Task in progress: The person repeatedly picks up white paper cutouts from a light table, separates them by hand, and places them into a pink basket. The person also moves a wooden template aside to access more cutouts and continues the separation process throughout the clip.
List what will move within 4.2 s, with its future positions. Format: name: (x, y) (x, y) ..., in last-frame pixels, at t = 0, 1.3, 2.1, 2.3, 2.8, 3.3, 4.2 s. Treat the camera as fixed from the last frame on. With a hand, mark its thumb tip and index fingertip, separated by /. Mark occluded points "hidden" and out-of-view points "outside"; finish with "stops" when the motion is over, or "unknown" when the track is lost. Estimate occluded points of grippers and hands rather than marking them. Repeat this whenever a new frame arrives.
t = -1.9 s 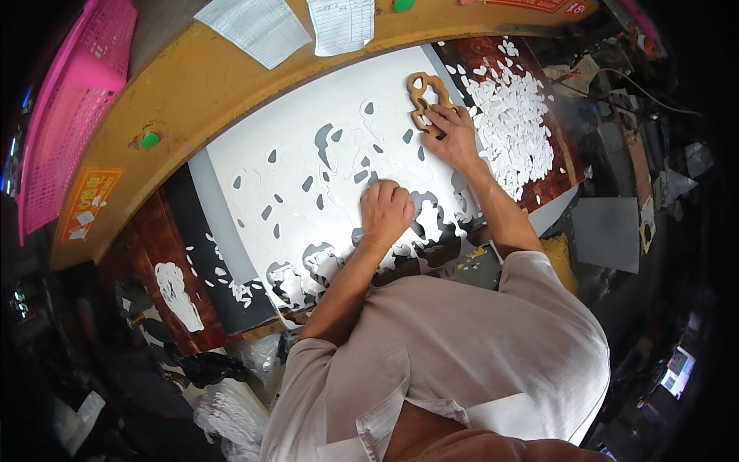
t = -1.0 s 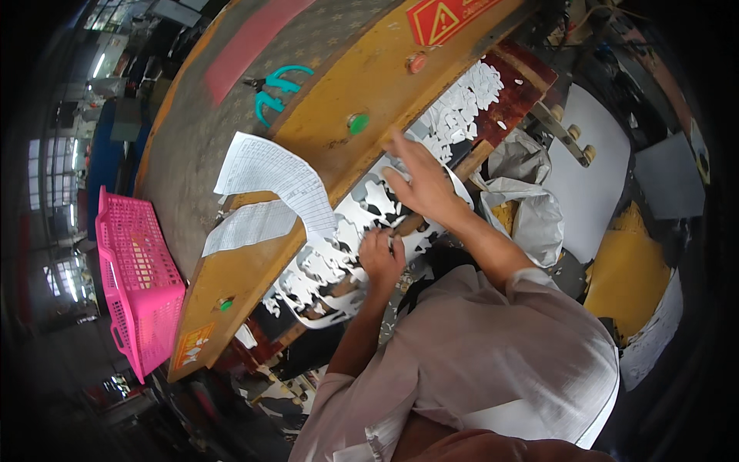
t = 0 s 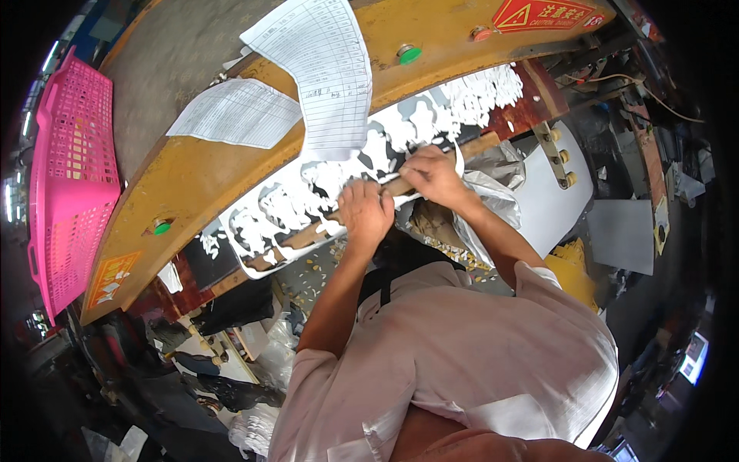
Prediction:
wooden cutting die template: hidden (500, 130) (504, 115) (479, 121) (488, 103) (459, 105) (456, 97)
red-brown sliding press table with cutting mat: (352, 176) (347, 194) stops
white paper cutout: hidden (407, 124) (412, 127) (386, 125) (388, 135) (390, 150) (404, 136)
left hand: (385, 194)/(377, 189) (420, 188)/(420, 172) (399, 144)/(389, 119) (372, 145)/(365, 130) (367, 152)/(366, 142) (371, 156)/(376, 147) (425, 161)/(423, 173)
right hand: (406, 169)/(406, 164) (536, 122)/(504, 119) (536, 116)/(495, 115) (505, 113)/(476, 119) (509, 98)/(487, 99) (465, 139)/(465, 114) (426, 151)/(420, 154)

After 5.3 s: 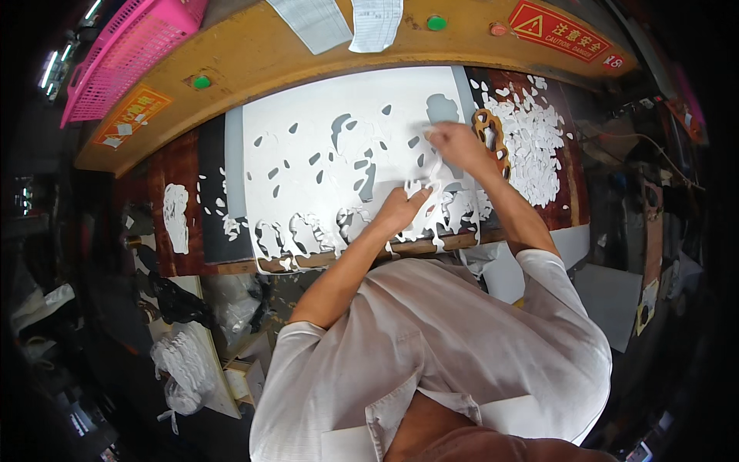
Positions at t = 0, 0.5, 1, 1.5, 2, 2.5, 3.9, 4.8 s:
large white perforated sheet: (356, 159) (356, 162) (361, 160) (359, 163) (363, 170) (365, 164) (326, 164) (326, 164)
white paper cutout: (431, 171) (434, 153) (455, 149) (457, 135) (472, 139) (538, 148) (251, 215) (171, 211)
left hand: (425, 189)/(423, 190) (391, 152)/(391, 154) (419, 143)/(419, 161) (438, 160)/(437, 167) (435, 169)/(430, 176) (437, 143)/(442, 155) (252, 228)/(261, 224) (180, 230)/(176, 231)
right hand: (436, 134)/(438, 130) (460, 119)/(451, 121) (481, 125)/(472, 124) (478, 117)/(469, 118) (510, 117)/(500, 121) (577, 126)/(568, 123) (266, 195)/(273, 192) (308, 192)/(307, 192)

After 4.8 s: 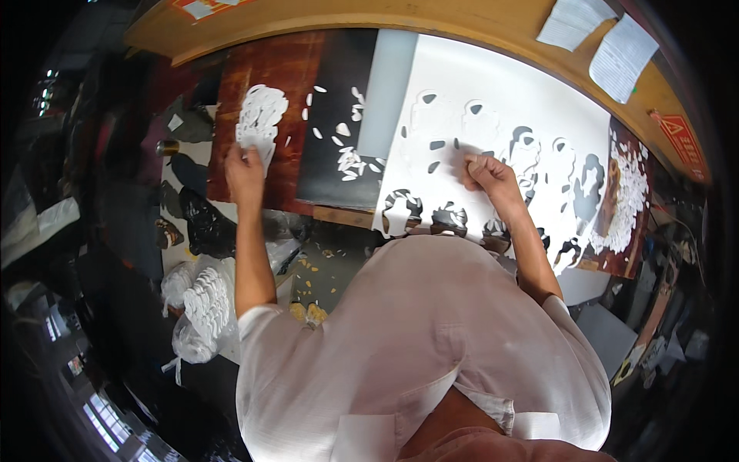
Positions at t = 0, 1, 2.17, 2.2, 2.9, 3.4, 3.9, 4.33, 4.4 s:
left hand: (260, 148)/(249, 147) (405, 141)/(407, 146) (389, 143)/(383, 143) (392, 144)/(388, 142) (450, 147)/(458, 135) (442, 150)/(451, 143) (443, 153)/(451, 145) (455, 156)/(461, 148) (460, 159)/(467, 151)
right hand: (468, 165)/(461, 162) (416, 220)/(409, 217) (477, 150)/(469, 132) (480, 147)/(474, 128) (474, 207)/(473, 206) (463, 182)/(454, 166) (463, 186)/(464, 184) (501, 217)/(495, 203) (504, 198)/(501, 179)

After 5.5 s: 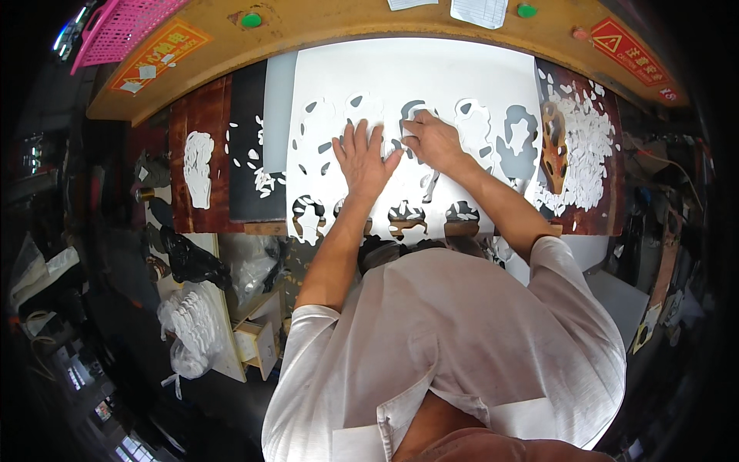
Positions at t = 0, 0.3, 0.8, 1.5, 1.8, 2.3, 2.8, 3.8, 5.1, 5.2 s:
left hand: (399, 153)/(379, 128) (398, 153)/(379, 128) (392, 151)/(406, 130) (392, 150)/(404, 131) (391, 151)/(404, 131) (392, 149)/(403, 130) (392, 148)/(403, 129) (388, 148)/(400, 129) (461, 142)/(468, 168) (461, 144)/(464, 168)
right hand: (410, 137)/(408, 126) (408, 135)/(411, 131) (434, 197)/(429, 194) (460, 138)/(455, 126) (459, 133)/(457, 126) (480, 179)/(477, 174) (468, 177)/(455, 160) (461, 174)/(464, 171) (470, 164)/(470, 161) (469, 167)/(468, 164)

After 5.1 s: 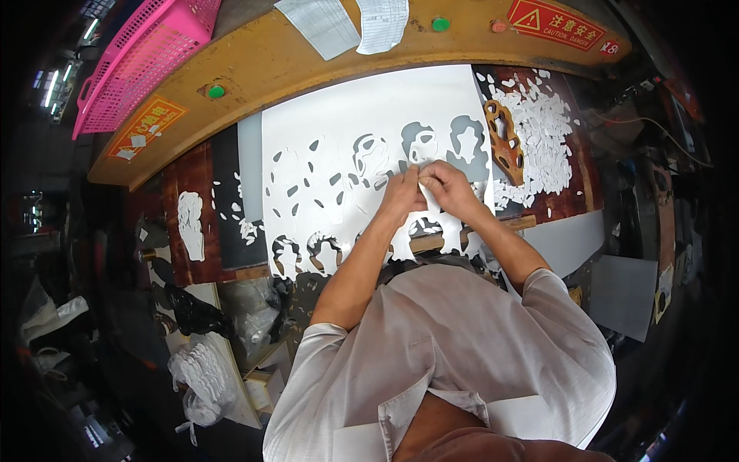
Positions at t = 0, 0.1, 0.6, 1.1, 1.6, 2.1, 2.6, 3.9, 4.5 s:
left hand: (413, 162)/(426, 185) (413, 163)/(423, 185) (408, 159)/(413, 183) (411, 184)/(411, 192) (407, 192)/(406, 189) (403, 191)/(405, 190) (407, 185)/(404, 185) (406, 187)/(411, 193) (416, 200)/(416, 203)
right hand: (422, 179)/(422, 176) (422, 182)/(420, 180) (426, 173)/(423, 173) (415, 189)/(418, 185) (420, 167)/(419, 160) (412, 159)/(408, 155) (412, 177)/(405, 174) (453, 102)/(452, 94) (479, 57)/(476, 67)

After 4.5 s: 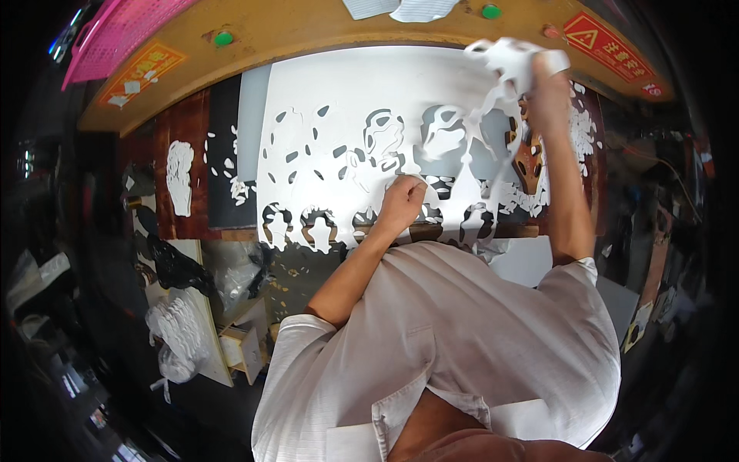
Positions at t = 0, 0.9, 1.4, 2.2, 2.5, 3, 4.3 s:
white paper cutout: (418, 188) (374, 222) (369, 189) (386, 177) (376, 166) (371, 173) (317, 174)
white paper cutout: (510, 64) (367, 162) (373, 164) (410, 49) (390, 169) (382, 163) (331, 147)
left hand: (423, 185)/(422, 188) (368, 205)/(369, 199) (366, 205)/(369, 198) (381, 178)/(392, 179) (377, 167)/(391, 169) (379, 171)/(395, 178) (317, 189)/(336, 190)
right hand: (528, 59)/(520, 67) (383, 173)/(370, 160) (397, 181)/(376, 178) (419, 60)/(409, 56) (389, 186)/(380, 158) (393, 163)/(390, 147) (345, 193)/(331, 176)

